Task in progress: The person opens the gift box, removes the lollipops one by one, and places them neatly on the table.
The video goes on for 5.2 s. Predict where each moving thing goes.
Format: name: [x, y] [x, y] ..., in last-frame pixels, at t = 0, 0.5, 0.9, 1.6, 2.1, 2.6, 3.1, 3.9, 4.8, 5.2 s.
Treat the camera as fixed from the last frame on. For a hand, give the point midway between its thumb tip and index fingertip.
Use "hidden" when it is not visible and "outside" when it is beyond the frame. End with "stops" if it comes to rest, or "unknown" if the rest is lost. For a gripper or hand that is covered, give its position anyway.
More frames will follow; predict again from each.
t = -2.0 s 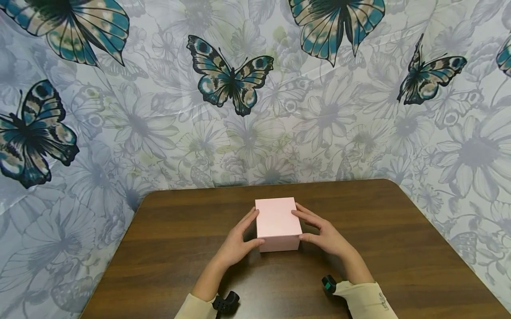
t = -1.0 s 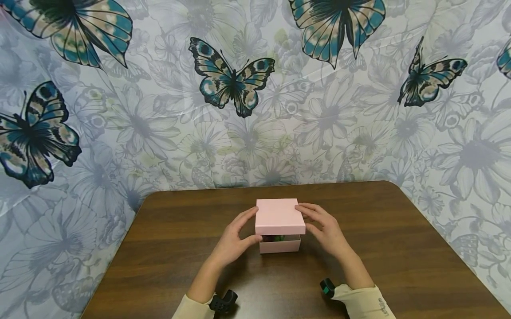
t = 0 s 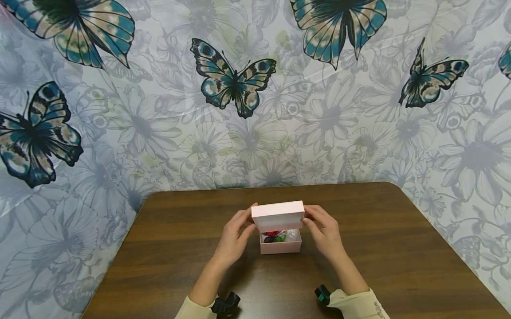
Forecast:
pink gift box lid: [278, 215] [284, 217] [283, 217] [267, 213] [255, 214] [236, 217] [217, 222] [213, 232] [214, 237] [214, 237]
left hand: [257, 217] [257, 218] [258, 218] [245, 213] [232, 213] [215, 214] [199, 220] [197, 228] [198, 234] [197, 234]
right hand: [303, 215] [306, 209] [305, 207] [287, 220] [272, 223] [252, 223] [234, 226] [229, 237] [232, 241] [231, 242]

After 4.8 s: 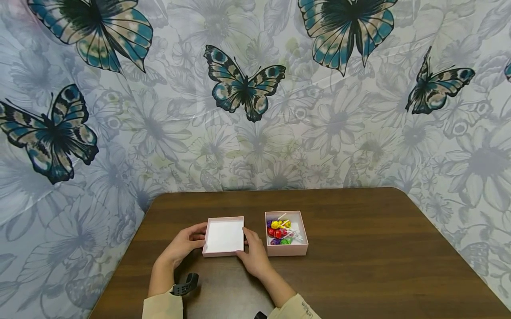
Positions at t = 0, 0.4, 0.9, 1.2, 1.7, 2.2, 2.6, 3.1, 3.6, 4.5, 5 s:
left hand: [206, 234] [205, 234] [204, 231] [197, 217] [210, 202] [243, 206] [267, 222] [273, 234] [273, 237] unknown
right hand: [239, 241] [239, 243] [238, 245] [235, 245] [242, 237] [261, 228] [278, 223] [290, 218] [286, 224] [281, 230] [282, 233]

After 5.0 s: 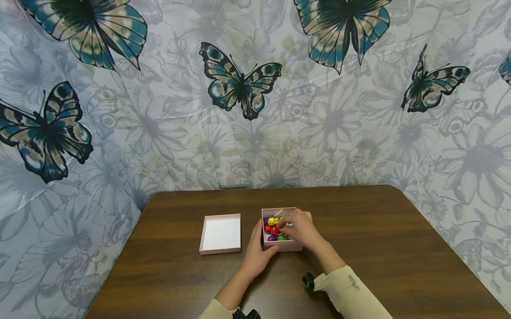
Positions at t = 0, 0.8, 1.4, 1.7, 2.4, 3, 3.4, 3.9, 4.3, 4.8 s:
red lollipop: [275, 230] [276, 228] [280, 221] [283, 211] [310, 206] [313, 207] [315, 209] stops
right hand: [279, 231] [280, 229] [285, 221] [290, 213] [315, 208] [320, 209] [321, 212] [321, 214] [318, 216] [317, 217]

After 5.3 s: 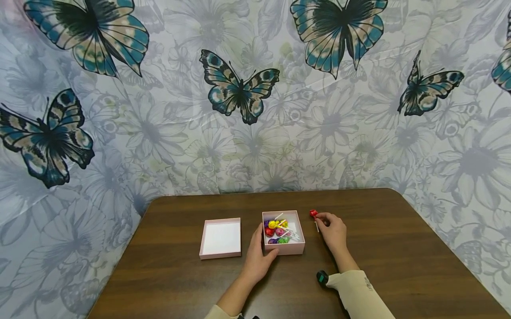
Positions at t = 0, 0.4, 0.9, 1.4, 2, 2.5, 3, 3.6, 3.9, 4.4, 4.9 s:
right hand: [318, 219] [318, 219] [319, 213] [295, 203] [275, 213] [272, 220] [270, 224] stops

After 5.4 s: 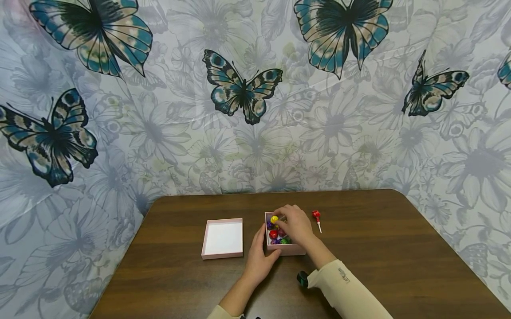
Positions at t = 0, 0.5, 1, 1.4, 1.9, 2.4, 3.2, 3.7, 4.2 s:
yellow lollipop: [275, 220] [278, 215] [286, 209] [292, 208] [307, 206] [323, 206] [332, 210] [329, 213] [329, 215]
right hand: [274, 221] [277, 216] [286, 209] [292, 208] [308, 206] [323, 204] [333, 209] [331, 211] [331, 213]

